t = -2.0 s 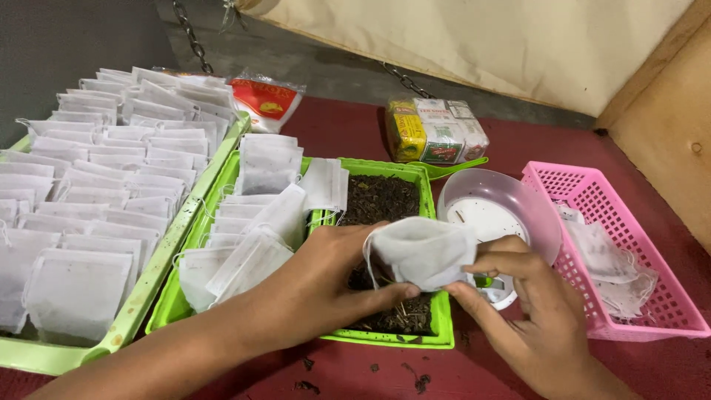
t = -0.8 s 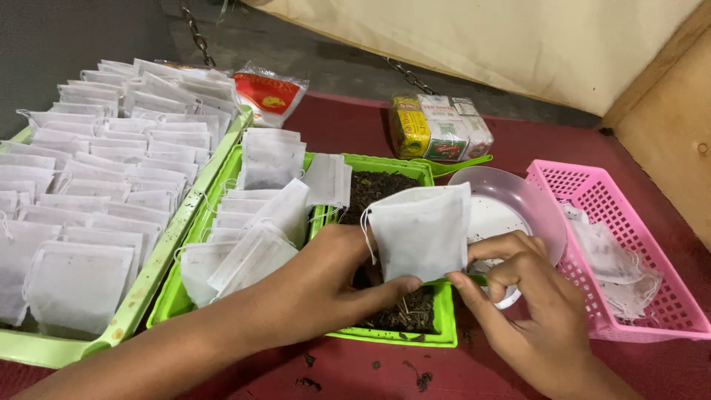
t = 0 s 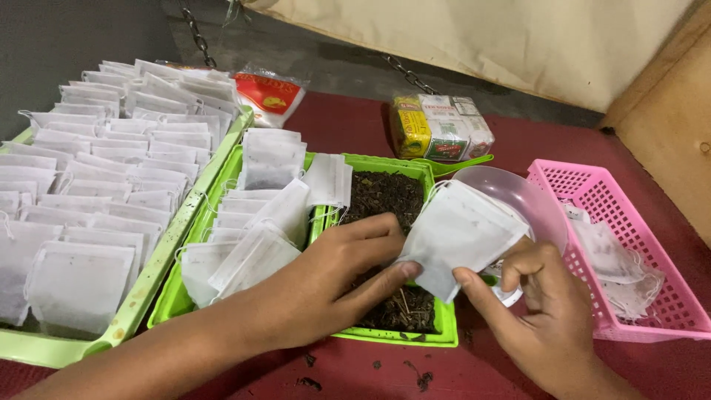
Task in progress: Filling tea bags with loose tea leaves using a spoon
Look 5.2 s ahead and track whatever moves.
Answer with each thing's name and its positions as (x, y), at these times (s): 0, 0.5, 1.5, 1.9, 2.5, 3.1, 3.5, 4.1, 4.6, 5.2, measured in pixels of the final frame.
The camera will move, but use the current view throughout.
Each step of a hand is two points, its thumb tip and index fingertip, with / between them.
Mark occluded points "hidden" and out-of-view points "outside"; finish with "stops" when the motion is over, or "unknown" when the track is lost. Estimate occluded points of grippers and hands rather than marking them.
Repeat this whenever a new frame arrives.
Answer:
white drawstring tea bag: (458, 238) (460, 236) (548, 214) (547, 220) stops
green plastic spoon: (484, 279) (484, 279) (441, 273) stops
left hand: (417, 267)/(385, 283) (422, 274)/(384, 273) (495, 229)/(468, 222) (495, 209)/(497, 165) (493, 222)/(487, 228) (495, 219)/(492, 219) (490, 215)/(477, 220) (476, 220)/(491, 203) (488, 217)/(497, 201) (504, 229)/(515, 217)
right hand: (464, 279)/(508, 287) (454, 288)/(488, 271) (535, 242)/(527, 244) (530, 250)/(511, 216) (546, 237)/(522, 217) (546, 236)/(512, 229) (545, 236)/(521, 236) (544, 237)/(537, 209) (547, 241)/(538, 208) (543, 249)/(502, 218)

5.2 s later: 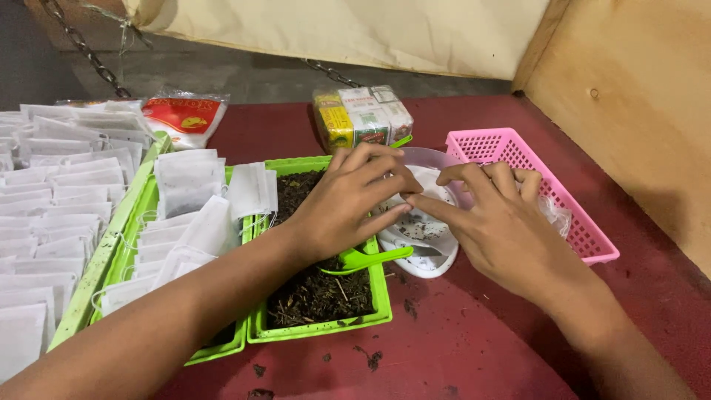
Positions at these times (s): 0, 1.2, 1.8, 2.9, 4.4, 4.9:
left hand: (410, 206)/(416, 193) (410, 209)/(404, 196) (410, 211)/(405, 197) (395, 201)/(406, 196) (396, 200)/(408, 194) (392, 198)/(401, 187)
right hand: (451, 217)/(411, 196) (462, 218)/(408, 199) (459, 218)/(407, 200) (456, 206)/(445, 214) (465, 208)/(451, 212) (463, 206)/(460, 213)

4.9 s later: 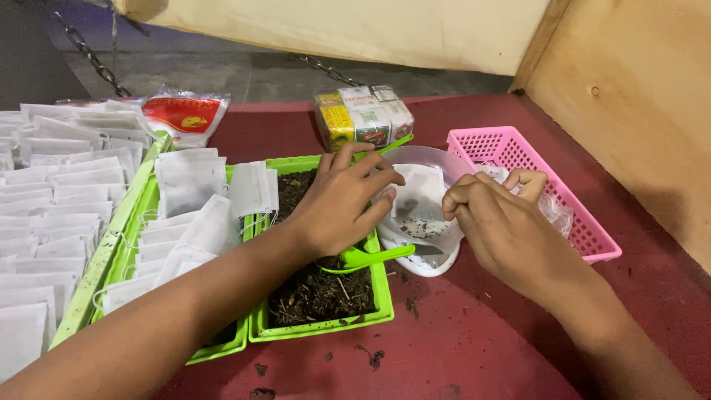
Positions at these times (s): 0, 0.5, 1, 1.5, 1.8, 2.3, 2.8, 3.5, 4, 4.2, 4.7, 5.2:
white drawstring tea bag: (419, 192) (419, 192) (418, 201) (413, 161) (352, 75) (195, 191) (166, 200) (171, 192) (176, 191) (179, 189) stops
left hand: (391, 197)/(400, 186) (398, 203)/(403, 199) (401, 202)/(400, 208) (396, 145)/(398, 161) (334, 73)/(328, 57) (174, 177)/(195, 148) (139, 191)/(151, 183) (153, 193)/(159, 153) (181, 186)/(176, 163) (165, 182)/(160, 156) (172, 180)/(174, 171) (395, 207)/(402, 189)
right hand: (463, 205)/(459, 212) (462, 209)/(450, 206) (464, 208)/(458, 211) (475, 197)/(466, 202) (470, 214)/(432, 189) (471, 213)/(427, 183) (461, 220)/(424, 193) (440, 229)/(417, 193) (417, 261)/(378, 230) (429, 252)/(386, 223) (515, 168)/(515, 163) (534, 215)/(523, 195)

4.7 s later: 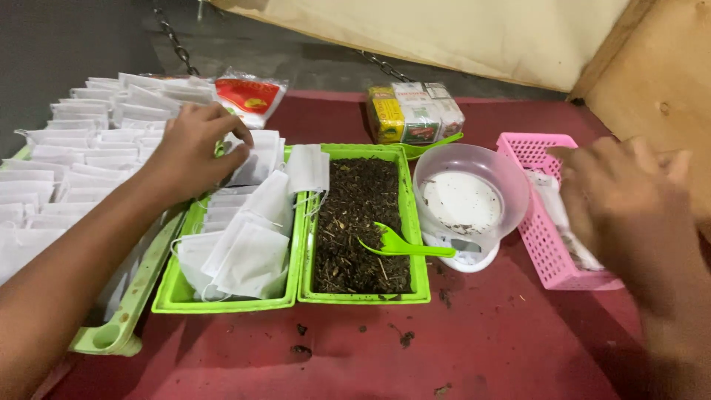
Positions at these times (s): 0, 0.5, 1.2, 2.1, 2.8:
white drawstring tea bag: hidden hidden (582, 182) (422, 206) (403, 214)
left hand: (244, 151)/(247, 143) (450, 193)/(459, 177) (578, 203)/(576, 155) (405, 209)/(398, 191) (416, 251)/(399, 253)
right hand: (573, 171)/(573, 166) (584, 224)/(574, 203) (613, 181)/(612, 190) (476, 229)/(483, 201) (438, 267)/(430, 257)

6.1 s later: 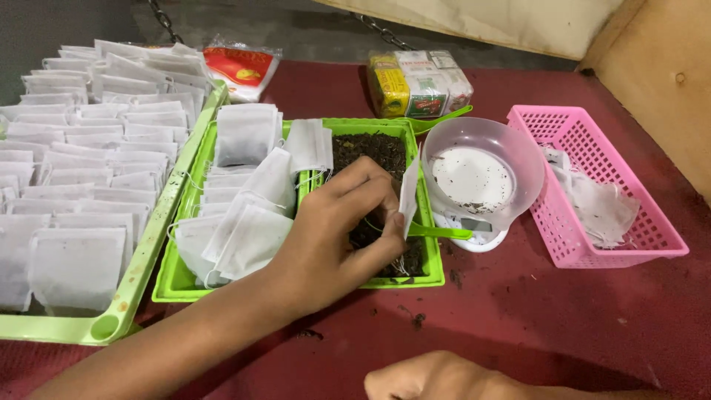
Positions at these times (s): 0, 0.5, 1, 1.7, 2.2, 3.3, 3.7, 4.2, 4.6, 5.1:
white drawstring tea bag: (409, 194) (370, 138) (399, 191) (405, 224) (403, 188) (391, 213) (390, 214) (389, 211) (386, 208) (373, 187)
left hand: (404, 214)/(387, 230) (370, 181)/(351, 184) (405, 222)/(388, 207) (403, 253)/(431, 185) (342, 199)/(380, 136) (392, 244)/(408, 169) (392, 247)/(403, 168) (388, 244)/(403, 167) (387, 237)/(398, 160) (365, 213)/(383, 139)

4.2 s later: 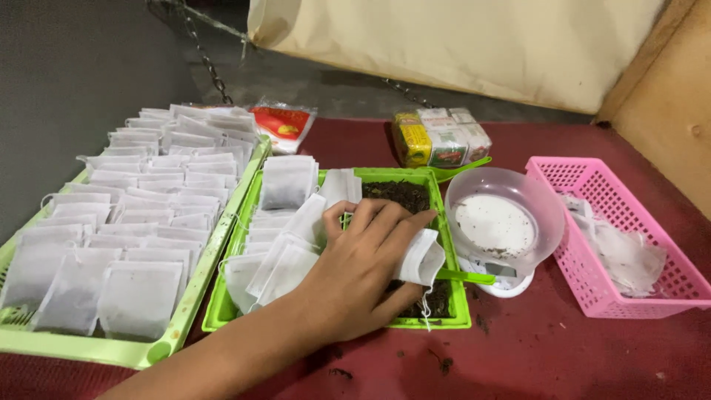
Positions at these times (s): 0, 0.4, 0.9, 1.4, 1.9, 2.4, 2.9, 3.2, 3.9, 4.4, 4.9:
white drawstring tea bag: (420, 257) (417, 254) (404, 234) (401, 237) (396, 237) (391, 243) stops
green plastic spoon: (450, 274) (450, 274) (444, 267) (441, 225) (438, 247) (443, 261) (446, 260) (446, 261) (467, 244) (473, 238) (475, 238)
left hand: (420, 287)/(432, 218) (418, 280)/(428, 211) (396, 258)/(414, 193) (389, 259)/(403, 216) (382, 255)/(409, 206) (391, 272)/(400, 214) stops
right hand: (561, 281)/(555, 292) (551, 265)/(551, 292) (462, 277)/(469, 273) (474, 259)/(464, 232) (464, 266)/(450, 248) (470, 261)/(452, 250) (456, 276)/(449, 257) (463, 267)/(452, 257) (498, 236)/(480, 232) (515, 224)/(497, 226) (520, 220)/(500, 225)

